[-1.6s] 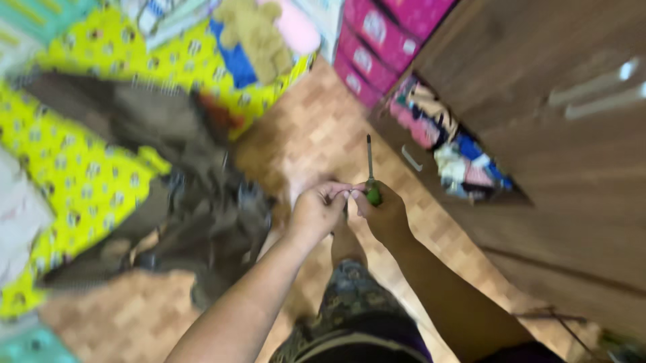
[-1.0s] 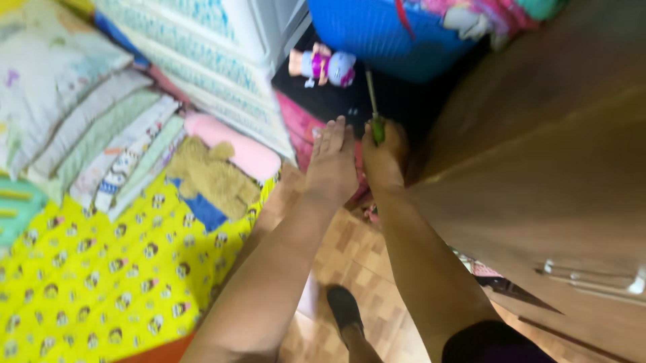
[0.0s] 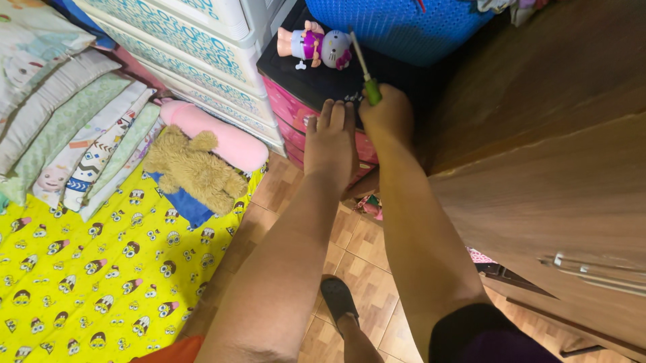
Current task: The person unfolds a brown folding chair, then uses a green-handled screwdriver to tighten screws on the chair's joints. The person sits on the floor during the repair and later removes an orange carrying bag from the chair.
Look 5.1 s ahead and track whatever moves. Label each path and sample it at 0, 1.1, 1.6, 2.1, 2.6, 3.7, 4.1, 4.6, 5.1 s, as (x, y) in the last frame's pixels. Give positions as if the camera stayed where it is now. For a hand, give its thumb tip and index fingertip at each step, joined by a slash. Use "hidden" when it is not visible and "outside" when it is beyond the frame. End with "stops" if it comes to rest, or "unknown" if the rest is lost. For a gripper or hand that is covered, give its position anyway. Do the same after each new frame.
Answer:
green-handled screwdriver: (367, 79) (377, 97) (361, 86) (361, 86) hidden hidden hidden hidden hidden
orange fabric bag with logo: (172, 353) (172, 353) (172, 353) (172, 353) (172, 353) (172, 353) outside outside outside
left hand: (346, 137)/(346, 102) (359, 162)/(347, 116) (355, 171)/(340, 136) outside/(239, 329) outside outside outside outside outside
right hand: (365, 98)/(369, 91) (386, 117)/(392, 97) (366, 146)/(382, 120) (248, 329)/(244, 308) outside outside outside outside outside

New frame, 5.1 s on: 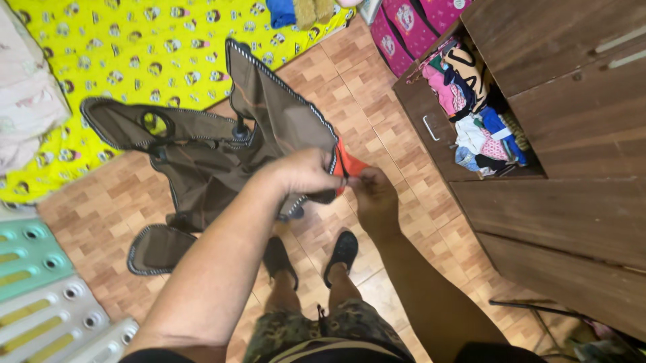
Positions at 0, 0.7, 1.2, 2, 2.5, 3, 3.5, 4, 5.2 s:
brown folding chair: (230, 156) (236, 163) (253, 171) (254, 156) (280, 168) (272, 127) (239, 139) (212, 174) (212, 174)
orange fabric bag with logo: (350, 164) (358, 149) (354, 157) (345, 168) (287, 267) (322, 151) (246, 108) (337, 146) (381, 169)
left hand: (346, 188)/(335, 185) (327, 194)/(324, 198) (312, 199)/(313, 201) (286, 164)/(283, 175) (315, 106)/(310, 82) (213, 36)/(192, 20) (136, 107)/(83, 111) (317, 200)/(303, 167) (383, 139)/(382, 134)
right hand: (354, 179)/(356, 174) (373, 160)/(373, 160) (361, 155)/(359, 151) (371, 155)/(376, 151) (303, 264)/(309, 242) (282, 152)/(288, 142) (223, 67)/(230, 61) (342, 135)/(340, 129) (410, 177)/(408, 180)

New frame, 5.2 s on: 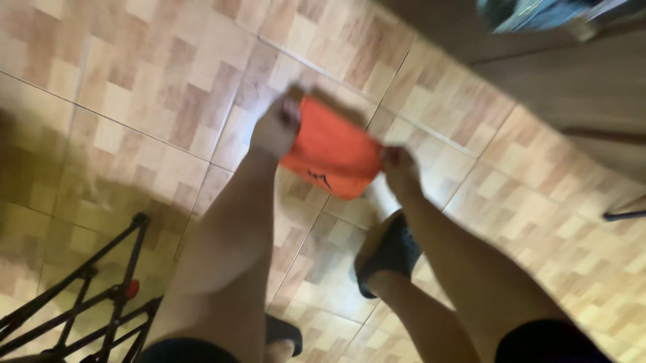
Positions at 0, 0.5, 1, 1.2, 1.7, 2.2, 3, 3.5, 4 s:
brown folding chair: (76, 308) (76, 308) (76, 308) (76, 308) (76, 308) outside outside hidden hidden
orange fabric bag with logo: (331, 148) (335, 100) (347, 91) stops
left hand: (298, 116)/(292, 102) (323, 156)/(320, 120) (326, 158)/(306, 119) (340, 208)/(304, 171) outside outside outside unknown
right hand: (385, 149)/(385, 151) (348, 168)/(356, 133) (350, 164)/(361, 134) (346, 224)/(351, 211) outside outside unknown

